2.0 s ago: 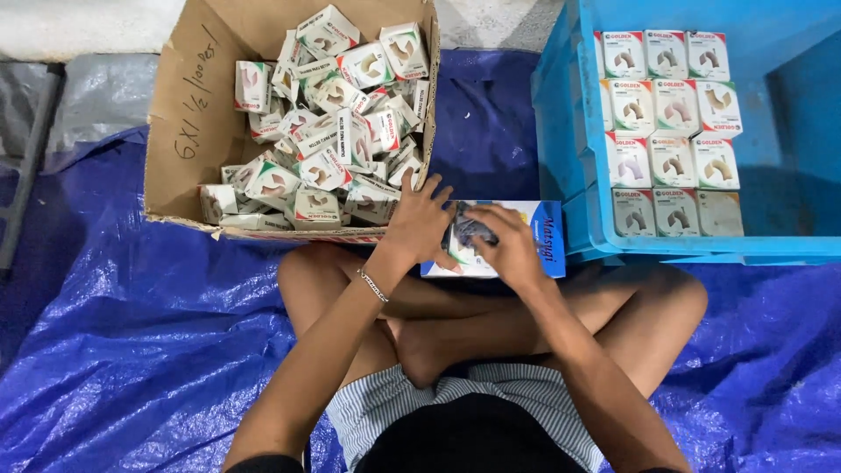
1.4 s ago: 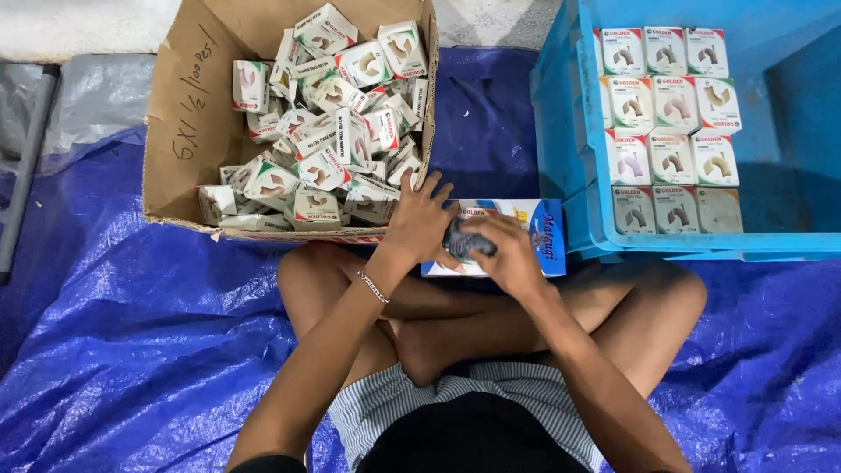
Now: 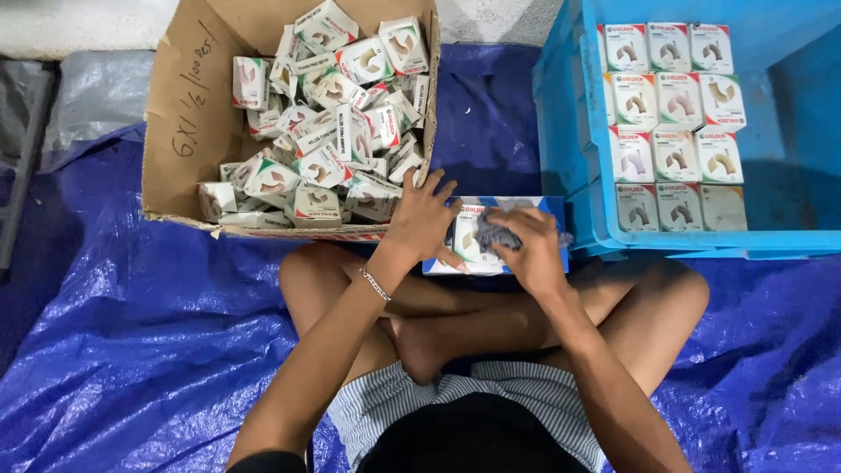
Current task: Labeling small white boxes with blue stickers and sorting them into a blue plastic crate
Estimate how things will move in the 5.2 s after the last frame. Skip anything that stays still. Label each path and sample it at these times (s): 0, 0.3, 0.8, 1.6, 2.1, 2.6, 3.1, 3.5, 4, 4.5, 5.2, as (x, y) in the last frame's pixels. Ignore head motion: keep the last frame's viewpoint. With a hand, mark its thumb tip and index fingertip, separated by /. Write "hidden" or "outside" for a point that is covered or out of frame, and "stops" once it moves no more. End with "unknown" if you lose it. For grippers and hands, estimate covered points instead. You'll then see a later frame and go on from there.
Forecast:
grey patterned cloth: (497, 233) (469, 244) (470, 234) (491, 256) (484, 252) (474, 242) (472, 232) (497, 226) (491, 227) (493, 244) (510, 242)
right hand: (494, 241)/(488, 218) (469, 258)/(459, 233) (474, 240)/(467, 221) (484, 273)/(486, 249) (471, 263)/(477, 246) (468, 250)/(472, 232) (473, 233)/(474, 216) (493, 231)/(494, 211) (489, 232)/(490, 214) (483, 257)/(485, 223) (685, 179)/(692, 170)

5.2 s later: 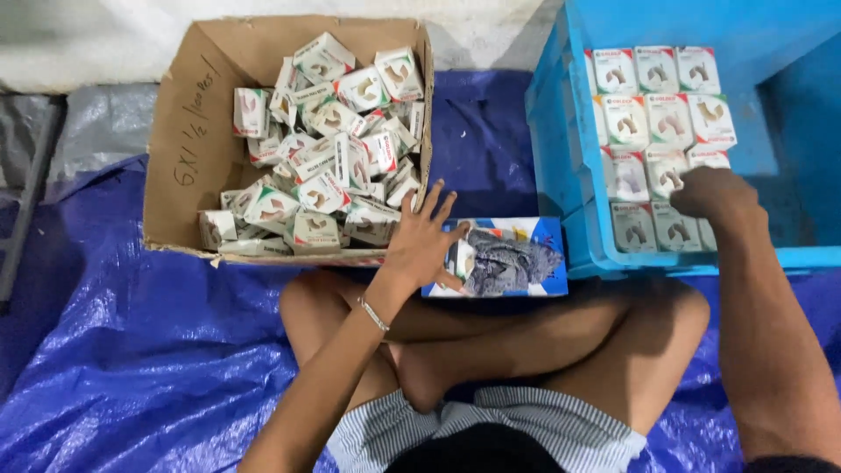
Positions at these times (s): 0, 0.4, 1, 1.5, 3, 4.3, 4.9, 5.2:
grey patterned cloth: (507, 264) (507, 264) (480, 256) (483, 273) (490, 258) (485, 254) (498, 252) (488, 257)
right hand: (680, 197)/(687, 188) (600, 180)/(604, 168) (481, 258)/(474, 241) (479, 281)/(471, 262) (482, 286)/(478, 263) (473, 288)/(469, 268) (484, 277)/(479, 254) (478, 283)/(471, 261)

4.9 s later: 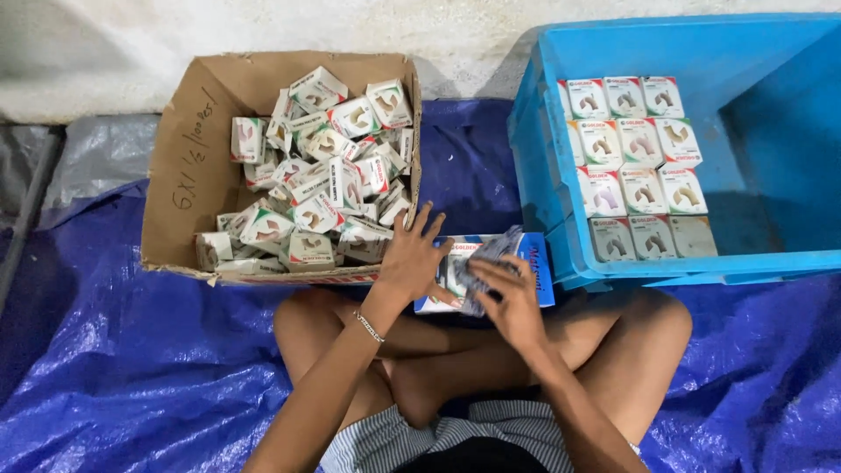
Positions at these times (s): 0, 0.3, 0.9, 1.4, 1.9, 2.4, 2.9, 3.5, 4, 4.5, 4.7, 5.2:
grey patterned cloth: (486, 267) (477, 271) (485, 290) (485, 274) (503, 272) (506, 290) (509, 268) (505, 268) (505, 280) (494, 261) (495, 253) (489, 258)
small white Golden box: (463, 267) (462, 265) (465, 271) (463, 270) (476, 279) (476, 269) (477, 278) (475, 273) (479, 274) (472, 268) (468, 270) (463, 276)
left hand: (460, 304)/(451, 244) (459, 304)/(449, 244) (460, 304)/(449, 245) (461, 303)/(444, 248) (463, 299)/(467, 259) (474, 294)/(460, 255) (468, 307)/(467, 255) (486, 289)/(444, 251) (477, 290)/(467, 252) (476, 290)/(455, 257) (475, 292)/(444, 267) (442, 305)/(456, 245)
right hand: (474, 291)/(467, 268) (468, 296)/(460, 274) (485, 291)/(498, 283) (479, 269)/(493, 265) (510, 257)/(506, 244) (496, 284)/(507, 271) (500, 261)/(509, 247) (502, 258)/(507, 246) (503, 270)/(507, 257) (486, 250)/(488, 233) (491, 246)/(496, 226) (489, 254)/(495, 236)

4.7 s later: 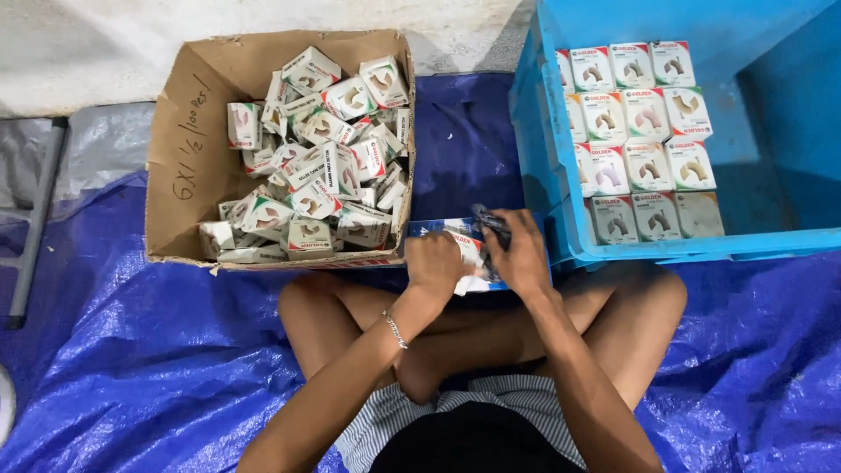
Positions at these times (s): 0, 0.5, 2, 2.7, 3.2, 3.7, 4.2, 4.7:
small white Golden box: (465, 254) (459, 260) (640, 165) (616, 161) (614, 164) stops
left hand: (472, 275)/(442, 251) (439, 290)/(452, 230) (613, 189)/(626, 150) (610, 162)/(612, 158) (542, 162)/(530, 163) (390, 194)/(383, 197) (380, 237)/(377, 241) (385, 247)/(378, 211)
right hand: (486, 231)/(492, 210) (484, 238)/(490, 220) (659, 189)/(648, 136) (614, 193)/(617, 159) (554, 170)/(570, 173) (400, 194)/(412, 189) (394, 221)/(400, 218) (378, 232)/(396, 211)

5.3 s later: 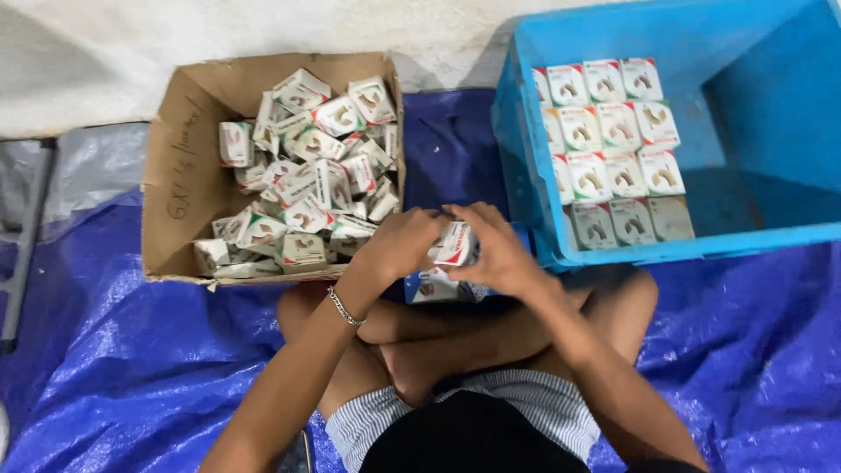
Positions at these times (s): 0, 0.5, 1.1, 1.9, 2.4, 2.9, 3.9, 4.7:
grey patterned cloth: (465, 250) (465, 250) (486, 266) (460, 263) (444, 272) (448, 271) (464, 274) (466, 264)
small white Golden box: (452, 244) (446, 271) (452, 269) (447, 272) (440, 269) (440, 273) (446, 270) (448, 264)
left hand: (429, 266)/(443, 229) (438, 276)/(424, 264) (440, 294)/(455, 245) (440, 289)/(432, 232) (436, 292)/(430, 237) (433, 292)/(429, 239) (434, 295)/(429, 243) (442, 298)/(439, 240)
right hand: (446, 278)/(449, 207) (435, 311)/(450, 241) (486, 279)/(486, 265) (470, 252)/(460, 238) (442, 300)/(442, 280) (441, 268)/(432, 250) (460, 258)/(458, 247) (472, 238)/(476, 233)

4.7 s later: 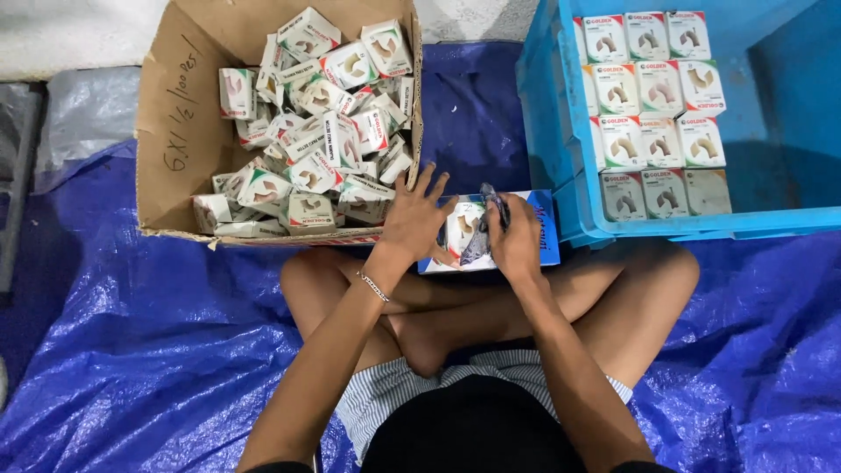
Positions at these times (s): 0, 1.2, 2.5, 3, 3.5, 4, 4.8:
grey patterned cloth: (484, 230) (491, 237) (493, 249) (497, 275) (487, 239) (501, 249) (495, 254)
left hand: (455, 264)/(455, 203) (452, 263)/(453, 205) (452, 264)/(454, 204) (452, 263)/(452, 204) (454, 265)/(454, 204) (477, 269)/(436, 229) (465, 261)/(458, 217)
right hand: (492, 201)/(497, 196) (491, 209)/(500, 213) (486, 226)/(498, 228) (491, 253)/(500, 260) (491, 213)/(500, 216) (496, 228)/(509, 224) (494, 230)/(509, 231)

